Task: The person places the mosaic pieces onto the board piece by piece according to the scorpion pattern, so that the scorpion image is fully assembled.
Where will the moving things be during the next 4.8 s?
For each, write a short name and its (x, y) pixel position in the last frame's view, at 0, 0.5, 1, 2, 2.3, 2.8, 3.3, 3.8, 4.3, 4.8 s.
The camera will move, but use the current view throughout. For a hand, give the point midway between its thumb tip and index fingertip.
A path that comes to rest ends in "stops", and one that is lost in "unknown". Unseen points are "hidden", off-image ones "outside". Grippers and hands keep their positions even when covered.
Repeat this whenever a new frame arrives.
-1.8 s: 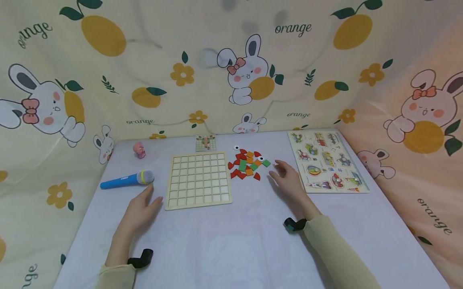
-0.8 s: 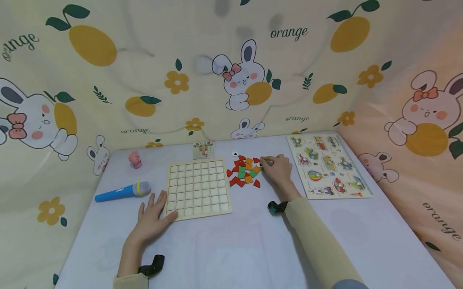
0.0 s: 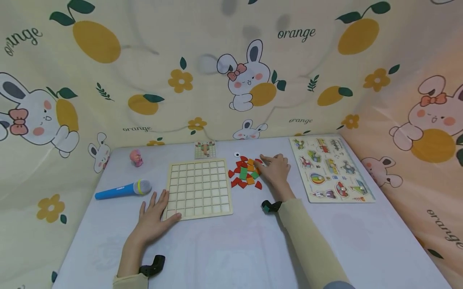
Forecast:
red quarter-circle mosaic piece: (260, 160) (260, 160) (262, 159) (227, 162) (224, 168) (223, 173) (223, 172) stops
right hand: (263, 158) (265, 161) (265, 159) (232, 163) (228, 168) (227, 175) (226, 171) stops

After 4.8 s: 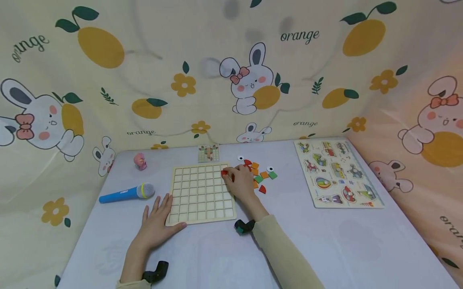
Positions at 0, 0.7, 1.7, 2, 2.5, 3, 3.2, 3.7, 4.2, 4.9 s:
red quarter-circle mosaic piece: (247, 162) (247, 162) (247, 162) (247, 162) (247, 162) (247, 163) (248, 163) (249, 164) (250, 165) (237, 169)
right hand: (228, 172) (228, 172) (233, 167) (255, 160) (256, 161) (252, 163) (251, 163) (252, 164) (254, 165) (239, 170)

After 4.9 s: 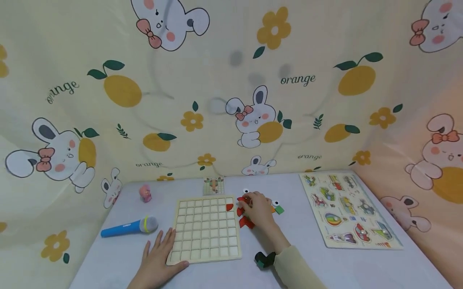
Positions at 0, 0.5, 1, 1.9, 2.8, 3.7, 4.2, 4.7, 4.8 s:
red quarter-circle mosaic piece: (242, 199) (227, 208) (227, 208) (231, 198) (229, 195) (228, 196) (223, 195) stops
right hand: (244, 200) (230, 208) (231, 205) (234, 197) (236, 194) (233, 193) (228, 193) stops

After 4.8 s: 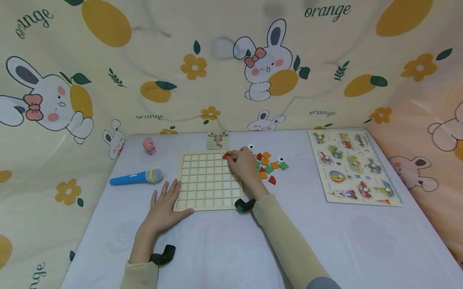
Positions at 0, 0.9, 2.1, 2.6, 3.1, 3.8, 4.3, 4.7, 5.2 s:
green square mosaic piece: hidden (257, 165) (256, 165) (256, 163) (255, 162) (233, 162) (229, 163) stops
right hand: (231, 154) (277, 157) (263, 164) (261, 164) (261, 162) (239, 161) (234, 162) stops

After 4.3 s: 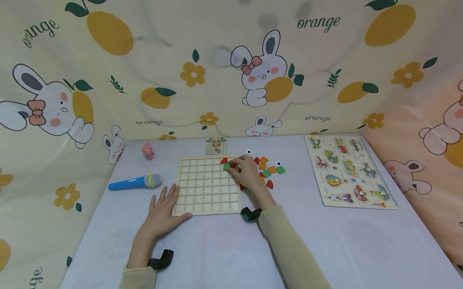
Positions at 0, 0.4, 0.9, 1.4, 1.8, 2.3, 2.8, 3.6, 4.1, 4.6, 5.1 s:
white eye mosaic piece: (279, 164) (279, 164) (279, 164) (279, 164) (279, 164) (279, 164) (279, 164) (277, 161) (274, 161) (271, 158) (270, 159)
right hand: (232, 167) (232, 165) (231, 166) (232, 164) (255, 155) (281, 163) (280, 163) (282, 161) (280, 159) (279, 159) (275, 159)

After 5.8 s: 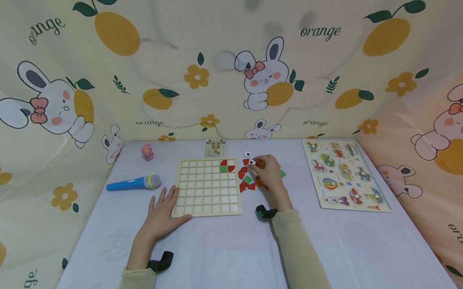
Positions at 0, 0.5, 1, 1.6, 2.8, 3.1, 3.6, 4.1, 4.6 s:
white eye mosaic piece: (252, 161) (224, 163) (216, 162) stops
red square mosaic piece: (255, 163) (255, 163) (255, 163) (255, 163) (255, 163) (252, 162) (252, 160) (227, 167) (216, 169)
right hand: (255, 163) (227, 164) (219, 162) (219, 162) (259, 163) (259, 163) (256, 160) (227, 169) (218, 169)

